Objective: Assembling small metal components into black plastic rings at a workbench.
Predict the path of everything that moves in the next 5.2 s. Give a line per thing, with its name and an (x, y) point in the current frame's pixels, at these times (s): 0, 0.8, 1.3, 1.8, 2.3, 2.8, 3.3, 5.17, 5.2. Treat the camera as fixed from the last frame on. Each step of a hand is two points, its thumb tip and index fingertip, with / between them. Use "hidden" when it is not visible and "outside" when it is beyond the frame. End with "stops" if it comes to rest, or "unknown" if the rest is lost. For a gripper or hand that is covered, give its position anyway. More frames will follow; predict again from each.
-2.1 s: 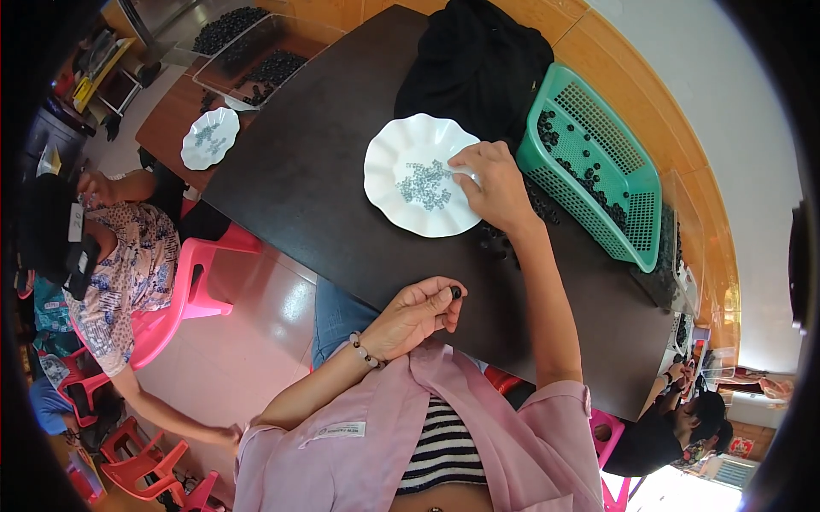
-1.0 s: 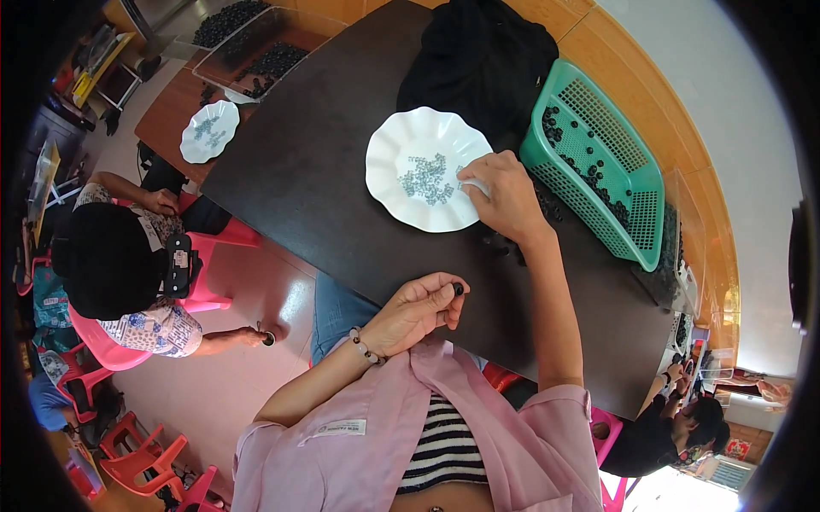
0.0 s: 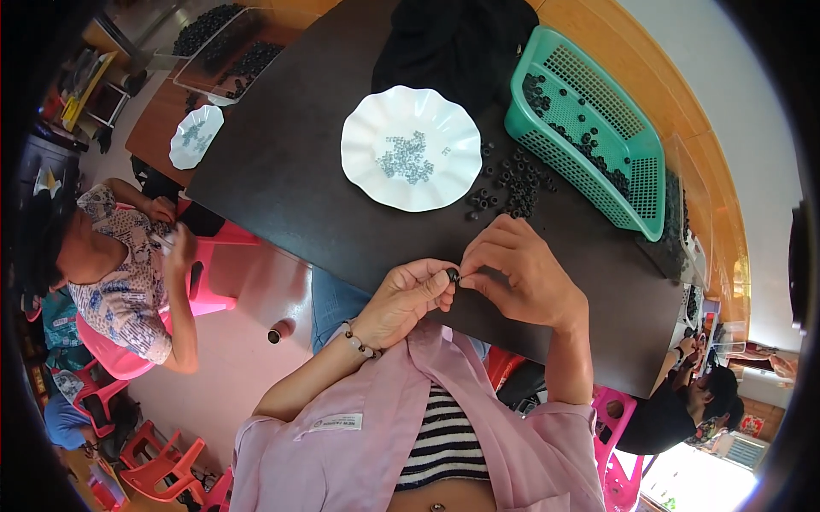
black plastic ring: (452, 274) (446, 277) (438, 268) (440, 268) (459, 274) (466, 279) stops
small metal component: (459, 278) (447, 277) (439, 268) (442, 268) (460, 274) (467, 280) hidden hidden hidden
small black plastic insert: hidden hidden (529, 218) (551, 224) (506, 269) (483, 282) (479, 281) stops
left hand: (439, 274)/(456, 272) (437, 275)/(450, 279) (428, 267)/(445, 269) (431, 266)/(448, 269) (448, 270)/(464, 275) (453, 274)/(471, 280) (450, 276)/(468, 281) (451, 273)/(461, 296) (451, 273)/(461, 296)
right hand: (477, 282)/(479, 275) (493, 263)/(500, 254) (535, 224)/(539, 214) (554, 228)/(553, 225) (511, 274)/(508, 256) (488, 289)/(490, 276) (484, 289)/(485, 273) (471, 296)/(460, 268) (471, 297)/(460, 269)

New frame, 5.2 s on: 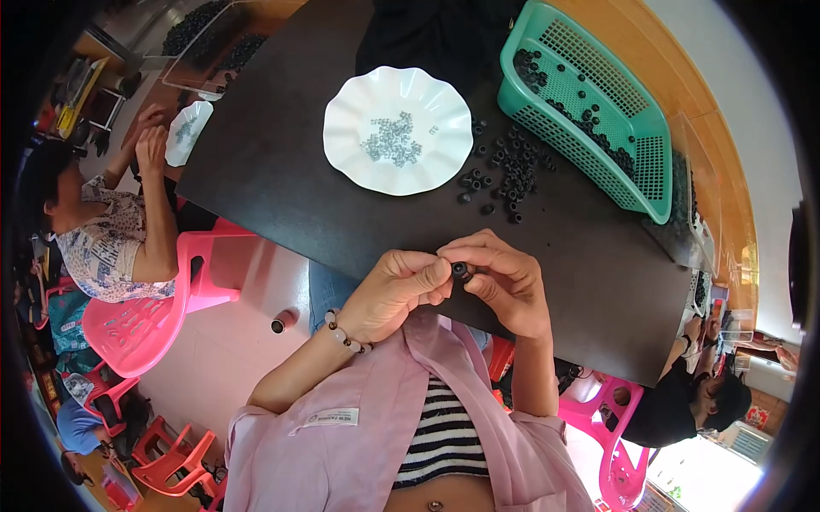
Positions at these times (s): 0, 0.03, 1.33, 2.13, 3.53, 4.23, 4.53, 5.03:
left hand: (439, 260)/(452, 284) (439, 260)/(452, 285) (440, 265)/(450, 276) (442, 267)/(454, 271) (428, 259)/(433, 277) (438, 249)/(452, 259) stops
right hand: (462, 285)/(449, 254) (462, 285)/(449, 256) (455, 281)/(446, 258) (459, 285)/(449, 253) (452, 278)/(440, 253) (455, 279)/(460, 254) (467, 269)/(470, 251) (647, 210)/(652, 200)

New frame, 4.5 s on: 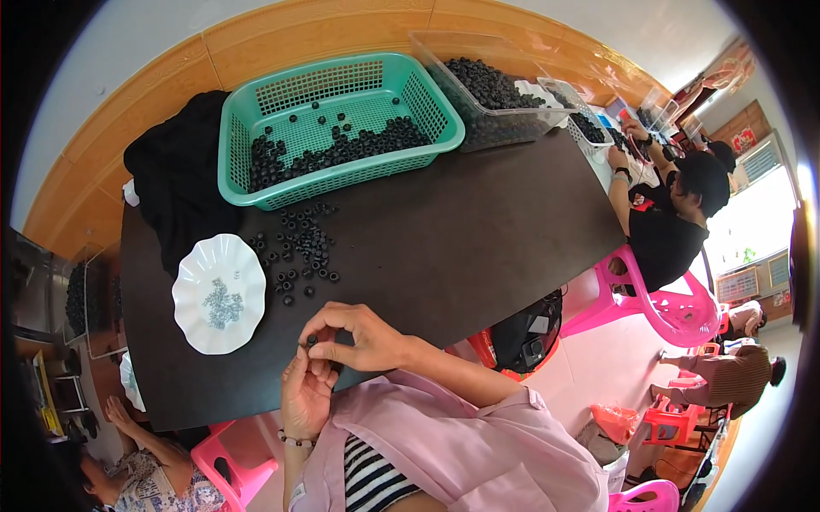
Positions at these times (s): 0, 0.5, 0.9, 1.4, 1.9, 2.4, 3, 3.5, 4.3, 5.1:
black plastic ring: (334, 276) (334, 276) (334, 276) (334, 276) (334, 276) (337, 276) (330, 334) (323, 343) (320, 347) (309, 348)
left hand: (295, 348)/(313, 347) (300, 350)/(318, 345) (300, 350)/(319, 344) (307, 348)/(328, 342) (310, 350)/(329, 343) (310, 350)/(331, 342) (315, 346)/(338, 338) (311, 350)/(330, 343) (309, 349)/(333, 342) (300, 351)/(318, 347)
right hand: (317, 351)/(309, 338) (413, 161)/(412, 148) (505, 85)/(510, 81) (428, 129)/(423, 121) (341, 243)/(332, 234) (344, 282)/(343, 265) (339, 340)/(323, 324) (333, 351)/(322, 335) (333, 352)/(316, 337) (345, 304)/(334, 291)

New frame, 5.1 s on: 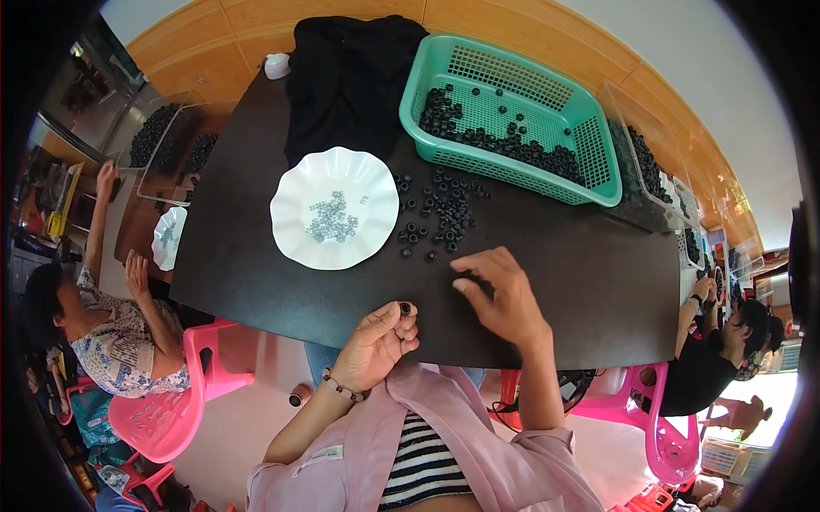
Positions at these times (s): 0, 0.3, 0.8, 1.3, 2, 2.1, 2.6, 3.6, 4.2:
small metal component: hidden hidden hidden (365, 202) (403, 306) (403, 309) (406, 314) (397, 306) (397, 306)
small black plastic insert: hidden hidden hidden hidden hidden hidden hidden (473, 225) (491, 229)
right hand: (462, 286)/(460, 269) (463, 262)/(461, 248) (397, 206)/(388, 199) (374, 200)/(371, 195) (410, 304)/(403, 297) (411, 308)/(403, 301) (412, 316)/(406, 304) (482, 230)/(482, 218) (497, 223)/(493, 221)

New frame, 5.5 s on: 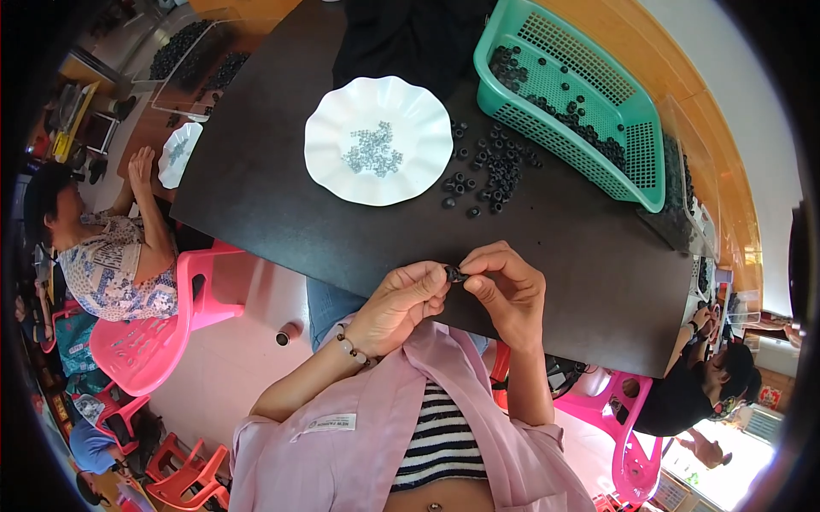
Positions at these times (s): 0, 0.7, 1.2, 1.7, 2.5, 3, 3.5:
black plastic ring: (452, 274) (452, 277) (452, 280) (451, 282) (451, 285) (446, 289) (451, 292)
left hand: (433, 266)/(448, 280) (433, 270)/(448, 284) (437, 278)/(452, 283) (440, 282)/(451, 281) (437, 276)/(445, 303) (432, 276)/(445, 297) (439, 278)/(446, 301)
right hand: (466, 281)/(467, 269) (478, 282)/(492, 229) (475, 284)/(482, 234) (471, 287)/(475, 241) (451, 307)/(442, 272) (442, 301)/(441, 274) (448, 300)/(446, 275)

